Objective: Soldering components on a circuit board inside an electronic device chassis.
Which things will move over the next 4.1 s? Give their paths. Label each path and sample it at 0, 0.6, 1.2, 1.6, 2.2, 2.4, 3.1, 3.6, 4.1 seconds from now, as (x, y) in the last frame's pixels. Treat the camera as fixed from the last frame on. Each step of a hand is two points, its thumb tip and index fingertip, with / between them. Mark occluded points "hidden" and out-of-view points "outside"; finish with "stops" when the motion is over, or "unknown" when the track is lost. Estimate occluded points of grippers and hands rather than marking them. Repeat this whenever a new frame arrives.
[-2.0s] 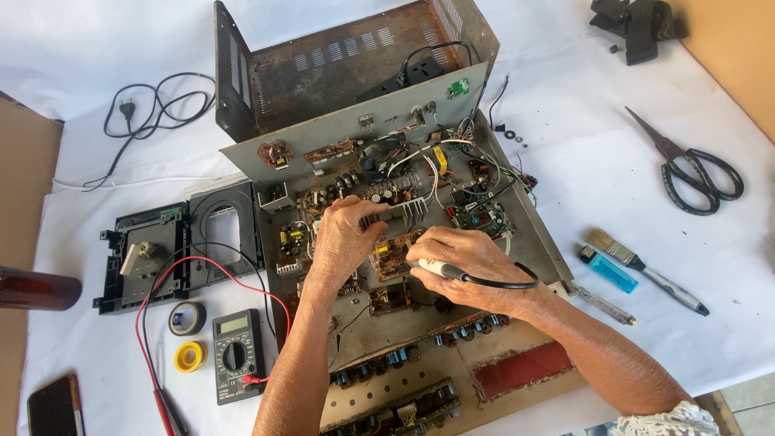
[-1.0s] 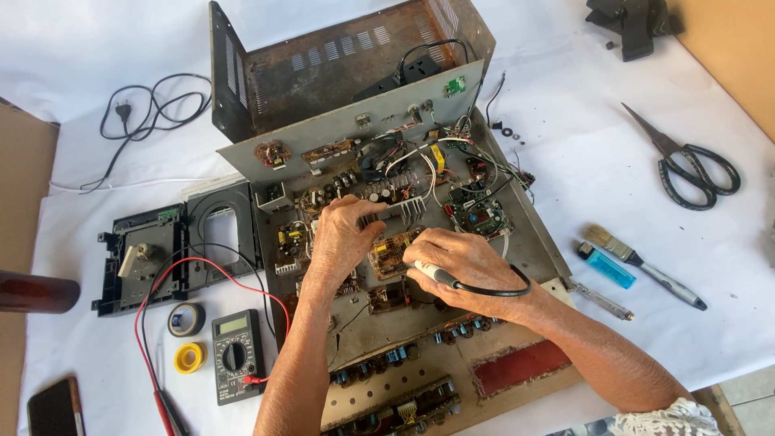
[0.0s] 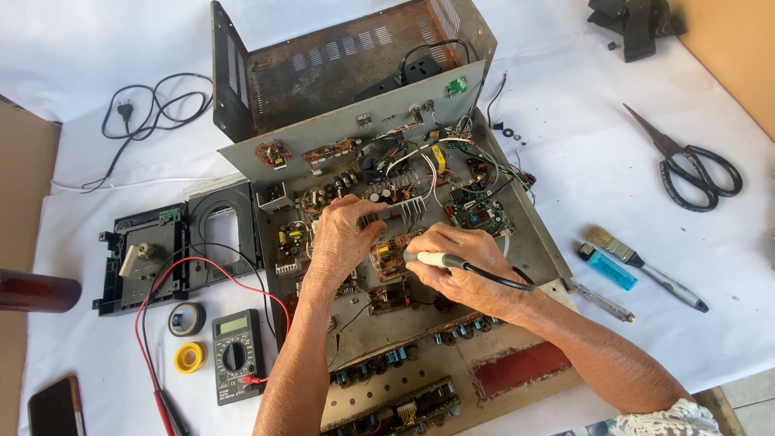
right hand: (410, 258)/(405, 249) (411, 259)/(405, 250) (413, 260)/(411, 258) (409, 255)/(413, 260) (408, 253)/(421, 261) (412, 258)/(420, 267) stops

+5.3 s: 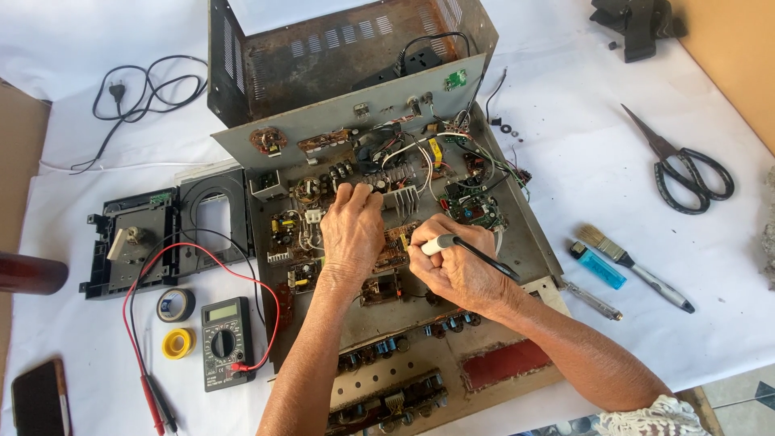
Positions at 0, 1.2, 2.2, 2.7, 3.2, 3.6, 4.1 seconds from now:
white-handled soldering iron with black cord: (432, 246) (452, 244) (441, 242) (452, 240) (445, 238) (451, 235) (453, 225)
right hand: (412, 241)/(420, 253) (435, 238)/(441, 250) (418, 235)/(428, 247) (427, 236)/(435, 246) (425, 234)/(434, 243) (428, 230)/(436, 238) (417, 233)/(427, 240)

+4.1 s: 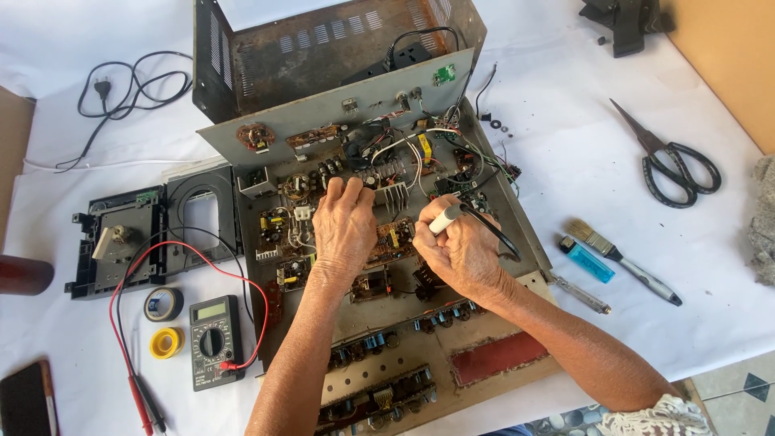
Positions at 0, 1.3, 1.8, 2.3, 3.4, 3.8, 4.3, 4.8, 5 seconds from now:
left hand: (362, 212)/(367, 208) (363, 211)/(367, 206) (395, 242)/(370, 201) (396, 243)/(371, 201) (396, 244)/(370, 200) (396, 244)/(371, 200) (396, 243)/(371, 201) (390, 240)/(373, 197) (388, 244)/(374, 200)
right hand: (406, 229)/(416, 236) (417, 225)/(426, 225) (427, 225)/(426, 220) (430, 231)/(432, 224) (430, 229)/(432, 224) (431, 225)/(431, 219) (428, 226)/(428, 221) (430, 222)/(429, 218) (426, 221)/(426, 211)

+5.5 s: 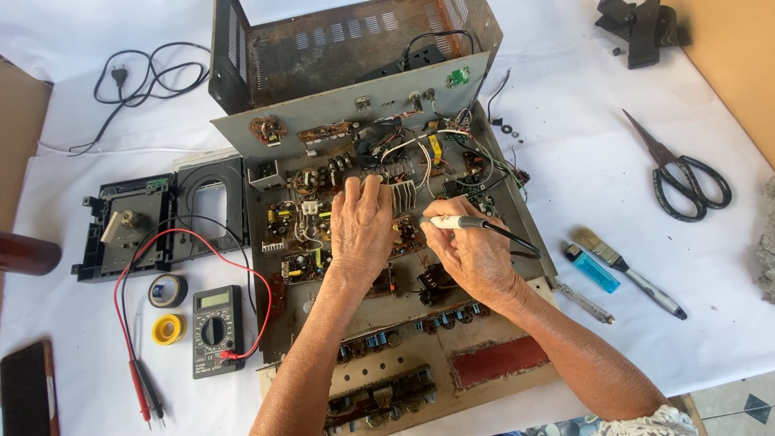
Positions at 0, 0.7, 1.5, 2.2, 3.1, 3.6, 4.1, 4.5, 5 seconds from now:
white-handled soldering iron with black cord: (446, 222) (446, 221) (453, 218) (448, 221) (462, 215) (456, 216) stops
right hand: (423, 225)/(424, 216) (421, 230)/(429, 206) (428, 219)/(431, 207) (428, 217)/(425, 209) (437, 216)/(441, 210) (433, 214)/(437, 208) (426, 220)/(431, 214) stops

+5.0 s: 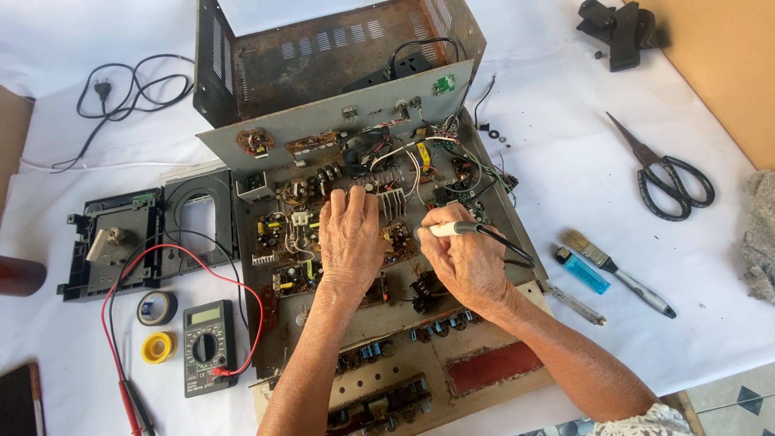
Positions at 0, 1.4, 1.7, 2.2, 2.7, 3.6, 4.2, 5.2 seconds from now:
right hand: (420, 229)/(423, 224) (423, 231)/(428, 234) stops

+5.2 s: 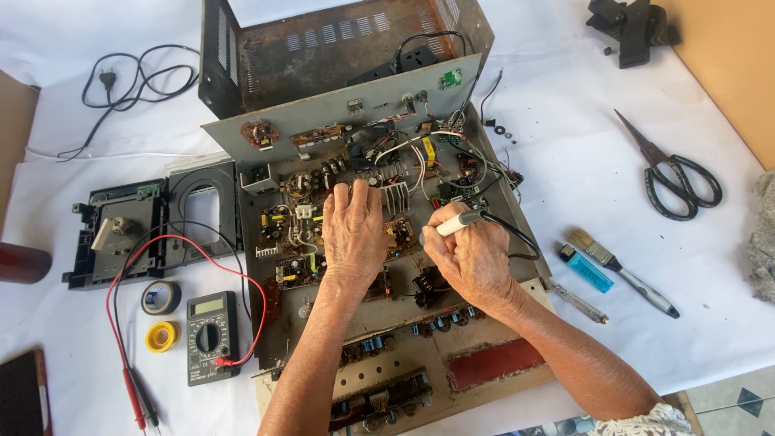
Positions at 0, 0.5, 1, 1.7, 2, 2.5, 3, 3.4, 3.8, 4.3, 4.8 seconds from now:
white-handled soldering iron with black cord: (451, 225) (447, 229) (444, 235) (442, 236) (439, 237) (441, 239) (459, 233) (459, 233) (454, 230) stops
right hand: (424, 228)/(434, 229) (420, 232)/(430, 233) (419, 233)/(427, 236) (414, 238)/(428, 239) (415, 239)/(425, 240) (414, 241)/(432, 248) (435, 235)/(440, 247) (436, 236)/(443, 247) (432, 237)/(440, 246) stops

